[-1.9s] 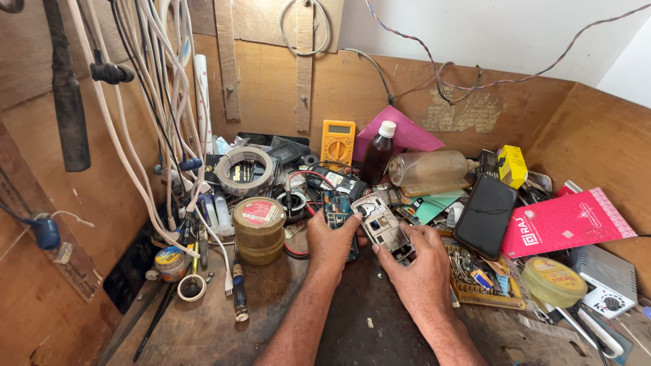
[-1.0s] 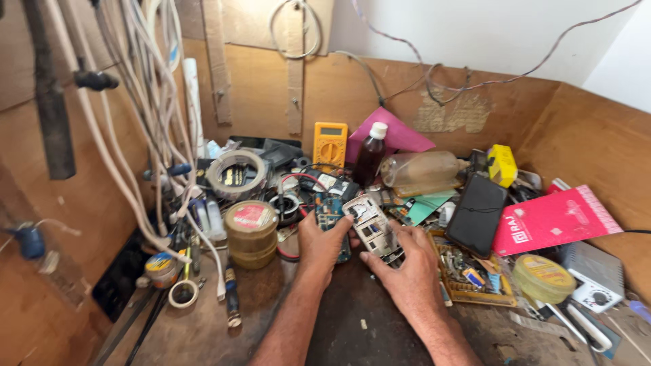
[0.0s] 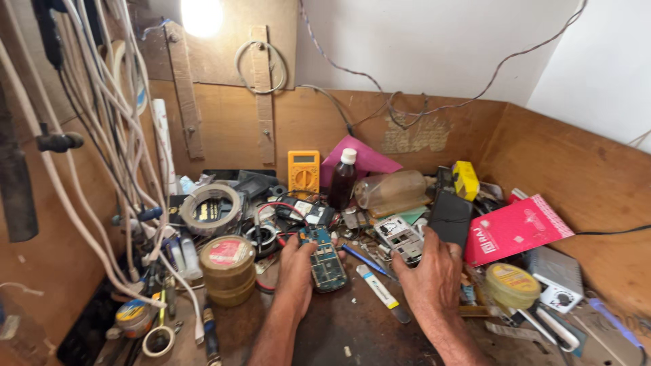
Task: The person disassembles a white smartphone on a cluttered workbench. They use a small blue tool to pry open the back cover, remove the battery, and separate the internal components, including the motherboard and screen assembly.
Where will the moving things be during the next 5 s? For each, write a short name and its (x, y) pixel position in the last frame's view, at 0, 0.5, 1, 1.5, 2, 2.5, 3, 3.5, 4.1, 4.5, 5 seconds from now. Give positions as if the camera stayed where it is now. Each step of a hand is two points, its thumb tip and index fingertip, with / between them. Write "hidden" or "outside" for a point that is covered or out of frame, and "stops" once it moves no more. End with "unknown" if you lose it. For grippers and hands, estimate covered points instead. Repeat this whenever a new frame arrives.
white phone housing frame: (402, 239) (384, 249) stops
blue phone motherboard: (323, 259) (323, 257) (323, 257) (323, 259) (323, 260) (324, 261) (331, 252) (338, 239) (341, 241) (339, 247) (343, 256)
left hand: (314, 242)/(318, 231) (316, 238)/(323, 232) (316, 237)/(323, 230) (319, 240)/(322, 227) (315, 242)/(318, 236) (316, 243)/(322, 240) (308, 227)/(322, 225) (327, 240)/(328, 233) (336, 249)/(333, 230) (336, 253)/(334, 232) (343, 260)/(340, 229)
right hand: (397, 255)/(425, 229) (391, 252)/(403, 236) (366, 283)/(366, 272) (349, 292)/(340, 274) (343, 295)/(341, 272) (340, 296)/(339, 276) (330, 293)/(355, 246) (359, 269)/(378, 237) (353, 275)/(369, 243) (363, 261)/(367, 248) (341, 233)/(336, 228)

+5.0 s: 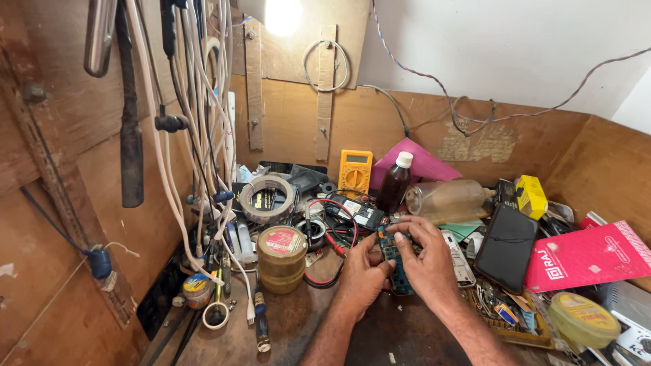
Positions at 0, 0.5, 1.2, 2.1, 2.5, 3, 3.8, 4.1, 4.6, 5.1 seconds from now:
blue phone motherboard: (396, 259) (401, 264) (396, 258) (395, 241) (379, 242) (375, 240) stops
blue and white flat pry tool: (435, 290) (435, 290) (435, 290) (435, 290) (435, 290) (431, 293) (445, 278) (450, 256) (423, 236) (430, 256)
left hand: (395, 263)/(394, 233) (396, 266)/(396, 242) (395, 264)/(394, 240) (389, 261)/(392, 240) (372, 244)/(376, 237) (372, 250)/(371, 231) (371, 248)/(368, 228) (370, 247)/(369, 228) (369, 249)/(364, 225) (370, 253)/(364, 225)
right hand: (396, 236)/(391, 230) (397, 234)/(392, 232) (389, 245)/(383, 236) (383, 248)/(378, 233) (455, 277)/(453, 278) (429, 294)/(446, 289) (444, 273)/(445, 277) (447, 254)/(449, 244) (414, 240)/(414, 232) (407, 254)/(411, 242)

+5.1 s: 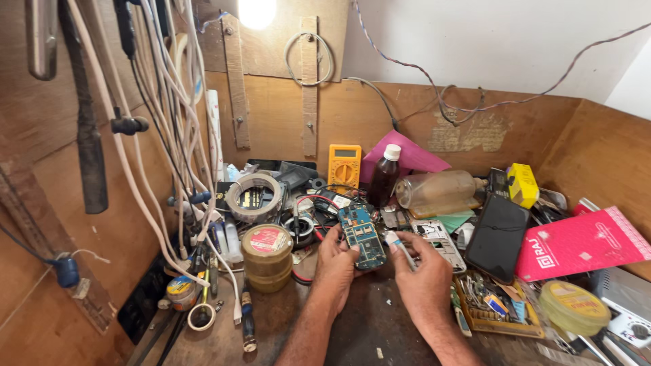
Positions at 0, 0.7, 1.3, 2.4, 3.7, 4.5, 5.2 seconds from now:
blue and white flat pry tool: (404, 253) (399, 254) (398, 259) (399, 259) (398, 260) (390, 254) (378, 249)
left hand: (359, 248)/(353, 220) (358, 248)/(351, 221) (357, 249)/(352, 219) (358, 250)/(353, 219) (356, 252)/(354, 222) (351, 238)/(358, 223) (347, 220)/(366, 221)
right hand: (395, 248)/(400, 236) (388, 250)/(390, 235) (388, 257)/(391, 242) (389, 253)/(393, 240) (388, 254)/(391, 241) (385, 254)/(384, 246) (379, 252)/(375, 239)

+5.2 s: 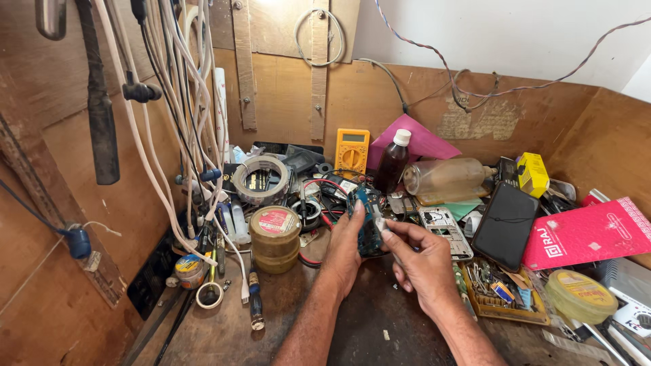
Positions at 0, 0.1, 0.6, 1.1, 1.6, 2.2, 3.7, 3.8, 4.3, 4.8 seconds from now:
blue phone motherboard: (361, 221) (359, 222) (350, 225) (356, 230) (357, 229) (354, 231) (367, 222) (369, 222) (378, 222) (391, 213)
grey and black phone screen assembly: (373, 221) (371, 220) (377, 222) (385, 229) (392, 227) (445, 221) (449, 228) stops
blue and white flat pry tool: (386, 233) (381, 233) (412, 231) (410, 237) (430, 233) (489, 232) (403, 230) (406, 234) (420, 237) (433, 235)
left hand: (356, 204)/(374, 205) (353, 201)/(374, 206) (357, 223)/(365, 213) (355, 228)/(370, 222) (356, 227)/(368, 221) (330, 205)/(366, 211) (362, 217)/(355, 204) (366, 218)/(358, 201) (367, 217)/(373, 204) (379, 224)/(382, 214)
right hand: (387, 236)/(383, 224) (380, 240)/(376, 228) (399, 223)/(410, 219) (395, 239)/(400, 237) (410, 232)/(417, 224) (467, 226)/(479, 226) (398, 229)/(388, 241) (391, 236)/(389, 240) (397, 236)/(397, 237) (411, 229)/(408, 230)

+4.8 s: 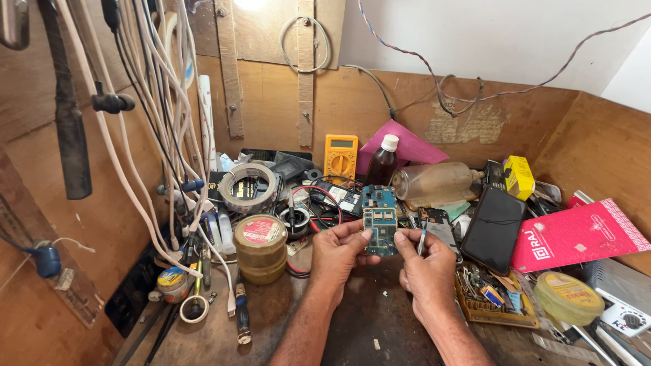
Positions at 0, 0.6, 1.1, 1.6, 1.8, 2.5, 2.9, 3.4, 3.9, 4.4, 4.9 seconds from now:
blue phone motherboard: (379, 221) (370, 213) (366, 213) (366, 216) (367, 217) (367, 217) (357, 226) (357, 227) (362, 221) (333, 217) (343, 216)
blue and white flat pry tool: (422, 242) (415, 242) (412, 243) (414, 242) (408, 247) (401, 252) (409, 249) (406, 247) (395, 254) (406, 260) (408, 266)
left hand: (368, 232)/(371, 222) (361, 226)/(365, 217) (358, 224)/(360, 214) (353, 225)/(346, 208) (354, 225)/(348, 209) (346, 214)/(361, 213) (346, 224)/(358, 216) (344, 224)/(358, 214) (356, 220)/(363, 212) (340, 209)/(328, 201) (348, 212)/(339, 204)
right hand: (400, 236)/(397, 237) (395, 238)/(390, 239) (391, 241)/(387, 240) (394, 241)/(388, 232) (385, 245)/(387, 219) (383, 244)/(386, 237) (385, 239)/(388, 233) (384, 244)/(386, 237) (359, 256)/(379, 239) (380, 282)/(391, 280) (379, 288)/(399, 283)

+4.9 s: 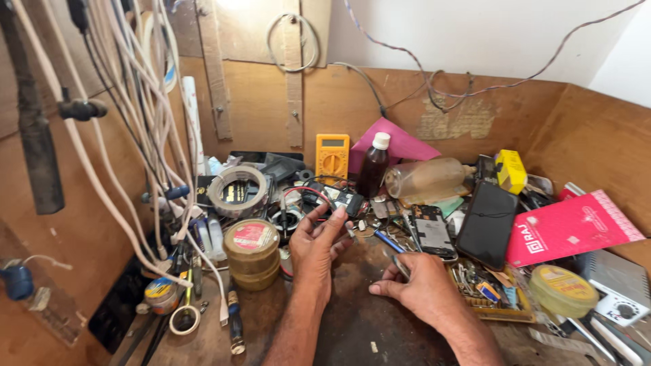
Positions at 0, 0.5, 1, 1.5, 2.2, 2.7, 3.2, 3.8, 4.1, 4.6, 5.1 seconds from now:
blue phone motherboard: (334, 218) (341, 213) (342, 214) (339, 215) (353, 241) (357, 244) (358, 244) (365, 247) (373, 257) (358, 278) (381, 277)
blue and white flat pry tool: (401, 265) (447, 237) (475, 239) (376, 264) (399, 255) (392, 259) (387, 262) (396, 257) (417, 250) (405, 253) (417, 245)
left hand: (339, 213)/(329, 205) (345, 215)/(335, 208) (348, 215)/(336, 207) (345, 213)/(330, 204) (341, 225)/(343, 216) (340, 231)/(345, 220) (318, 221)/(345, 217) (356, 233)/(360, 216) (362, 246)/(364, 234) (350, 287)/(343, 250) (365, 291)/(361, 250)
right hand: (373, 289)/(392, 283) (431, 233)/(444, 233) (465, 229)/(466, 227) (351, 288)/(374, 253) (390, 253)/(399, 245) (379, 255)/(384, 254) (374, 260)/(380, 262) (381, 247)/(389, 264) (401, 237)/(410, 245) (384, 248)/(404, 244) (410, 249)/(420, 228)

